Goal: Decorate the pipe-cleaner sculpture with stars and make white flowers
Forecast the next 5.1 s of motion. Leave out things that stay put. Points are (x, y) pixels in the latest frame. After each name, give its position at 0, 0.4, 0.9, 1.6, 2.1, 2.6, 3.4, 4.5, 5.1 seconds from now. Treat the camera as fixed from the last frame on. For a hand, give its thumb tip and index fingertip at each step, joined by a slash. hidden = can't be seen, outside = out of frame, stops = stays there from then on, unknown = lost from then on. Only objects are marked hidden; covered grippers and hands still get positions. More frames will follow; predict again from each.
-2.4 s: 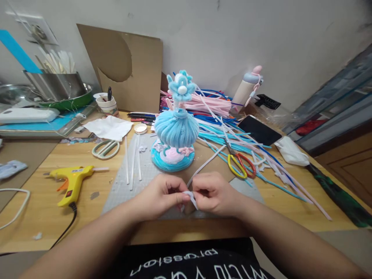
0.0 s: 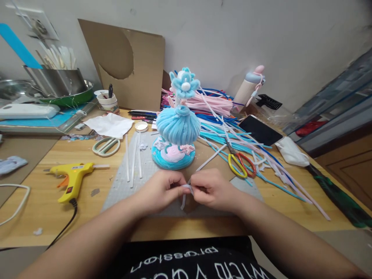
small white pipe-cleaner flower: (189, 188) (187, 186) (186, 186) (187, 186) (186, 183) (188, 181) (187, 182) (185, 171) (188, 181)
left hand: (191, 190)/(184, 198) (187, 187)/(183, 192) (188, 185)/(183, 191) (185, 185)/(186, 189) (192, 184)/(185, 189) (185, 181)/(183, 185) (185, 182)/(186, 185) (186, 171)/(179, 176) (189, 181)/(186, 185)
right hand: (192, 190)/(202, 197) (193, 191)/(198, 200) (191, 190)/(187, 192) (191, 185)/(194, 191) (192, 190)/(196, 196) (193, 186)/(192, 190) (191, 185)/(191, 189) (191, 179)/(188, 177) (192, 180)/(198, 189)

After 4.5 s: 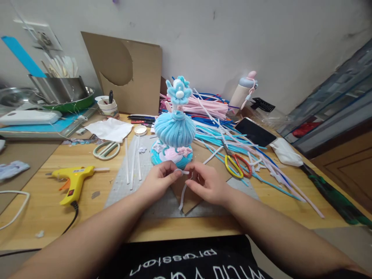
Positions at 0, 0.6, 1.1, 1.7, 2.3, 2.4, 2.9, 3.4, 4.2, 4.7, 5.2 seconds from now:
small white pipe-cleaner flower: (183, 172) (186, 182) (185, 179) (196, 182) (209, 173) (212, 174) (214, 172) (226, 175) (242, 182) (250, 186) (258, 173)
scissors with yellow and red handles: (233, 159) (233, 159) (233, 159) (233, 159) (233, 158) (239, 157) (290, 162) (278, 160) (267, 222) (273, 223) (273, 201)
left hand: (183, 172)/(177, 178) (186, 182)/(184, 185) (184, 177)/(179, 182) (193, 183)/(192, 190) (212, 172)/(209, 178) (214, 173)/(210, 179) (218, 171)/(214, 177) (233, 173)/(224, 180) (253, 181)/(243, 188) (262, 185)/(252, 191) (259, 171)/(260, 175)
right hand: (188, 179)/(185, 177) (189, 181)/(195, 189) (188, 185)/(187, 186) (197, 180)/(204, 191) (234, 163)/(236, 163) (238, 163)/(240, 164) (283, 155)/(283, 169) (291, 146)/(266, 161) (267, 241)/(246, 219) (276, 228)/(256, 229) (262, 186)/(263, 208)

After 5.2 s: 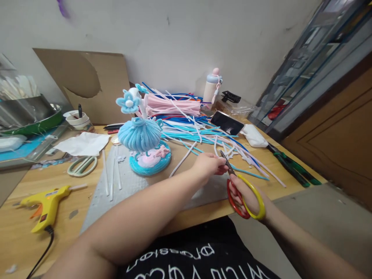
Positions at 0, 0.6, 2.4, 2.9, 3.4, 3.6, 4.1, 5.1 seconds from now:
small white pipe-cleaner flower: (224, 163) (139, 200) (156, 201) (151, 195) (147, 188) (150, 177) (154, 181) (158, 180)
scissors with yellow and red handles: (239, 184) (226, 159) stops
left hand: (226, 160)/(225, 163) (142, 200)/(138, 201) (152, 199)/(158, 201) (151, 209)/(160, 203) (146, 186)/(150, 185) (152, 176)/(151, 175) (155, 185)/(158, 178) (158, 186)/(157, 177)
right hand: (229, 173)/(233, 192) (204, 172)/(201, 160) unknown

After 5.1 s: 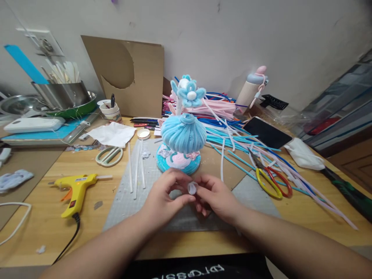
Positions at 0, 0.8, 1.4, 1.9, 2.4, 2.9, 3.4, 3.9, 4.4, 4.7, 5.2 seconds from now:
small white pipe-cleaner flower: (192, 188) (193, 188) (196, 190) (194, 190) (193, 190) (192, 194) (193, 200) (193, 197) (193, 202) (193, 204) (189, 190)
left hand: (193, 196)/(192, 184) (194, 192)/(188, 190) (192, 189)/(187, 194) (197, 195)/(190, 196) (190, 184)/(186, 190) (193, 190)/(187, 187) (192, 198)/(188, 191) (193, 197)/(188, 193) (196, 201)/(191, 200) (196, 203)/(190, 201) (191, 188)/(186, 189)
right hand: (189, 186)/(192, 189) (193, 188)/(193, 192) (193, 186)/(191, 192) (191, 188)/(189, 191) (194, 186)/(192, 190) (192, 191)/(190, 191) (192, 195)/(192, 195) (192, 194)/(195, 194) (194, 196)/(196, 198) (191, 197)/(193, 198) (194, 194)/(192, 194)

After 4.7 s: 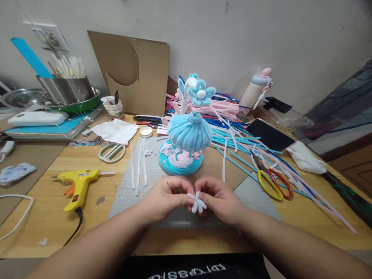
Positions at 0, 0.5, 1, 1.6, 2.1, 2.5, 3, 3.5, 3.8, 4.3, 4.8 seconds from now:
small white pipe-cleaner flower: (196, 202) (192, 188) (196, 187) (196, 184) (192, 187) (190, 187) (189, 186) (189, 185) (193, 189) (192, 191) (191, 182)
left hand: (199, 201)/(194, 199) (195, 186)/(189, 187) (196, 190)/(192, 183) (198, 191)/(196, 179) (198, 191)/(194, 188) (197, 193)/(191, 192) (198, 193)/(190, 192) (194, 189)/(192, 188) (197, 190)/(196, 194) (196, 189)/(194, 194) (199, 186)/(192, 187)
right hand: (194, 195)/(196, 196) (197, 192)/(195, 193) (197, 190)/(197, 192) (199, 191)/(199, 194) (201, 193)/(196, 195) (199, 194)/(196, 193) (200, 191)/(194, 192) (192, 184)/(198, 191) (199, 180)/(197, 179) (198, 191)/(193, 192) (196, 184)/(201, 192)

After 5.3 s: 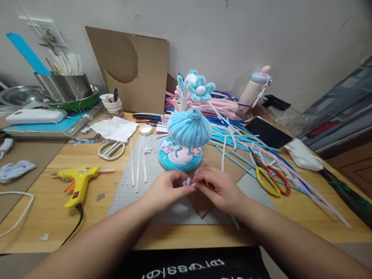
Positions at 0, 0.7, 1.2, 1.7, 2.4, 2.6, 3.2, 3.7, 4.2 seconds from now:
small white pipe-cleaner flower: (189, 183) (188, 181) (189, 183) (189, 180) (191, 182) (190, 182) (190, 190) (194, 190) (197, 193)
left hand: (197, 189)/(191, 187) (198, 185)/(190, 185) (196, 188)/(193, 184) (194, 183)/(190, 186) (195, 187)/(190, 185) (196, 188)/(190, 187) (194, 181)/(191, 181) (194, 187)/(194, 186) (197, 194)/(196, 191)
right hand: (198, 185)/(193, 186) (194, 184)/(194, 190) (196, 177)/(195, 180) (194, 186)/(192, 186) (194, 185)/(197, 189) (196, 186)/(192, 182) (194, 186)/(194, 189) (195, 184)/(198, 183) (198, 187)/(199, 185)

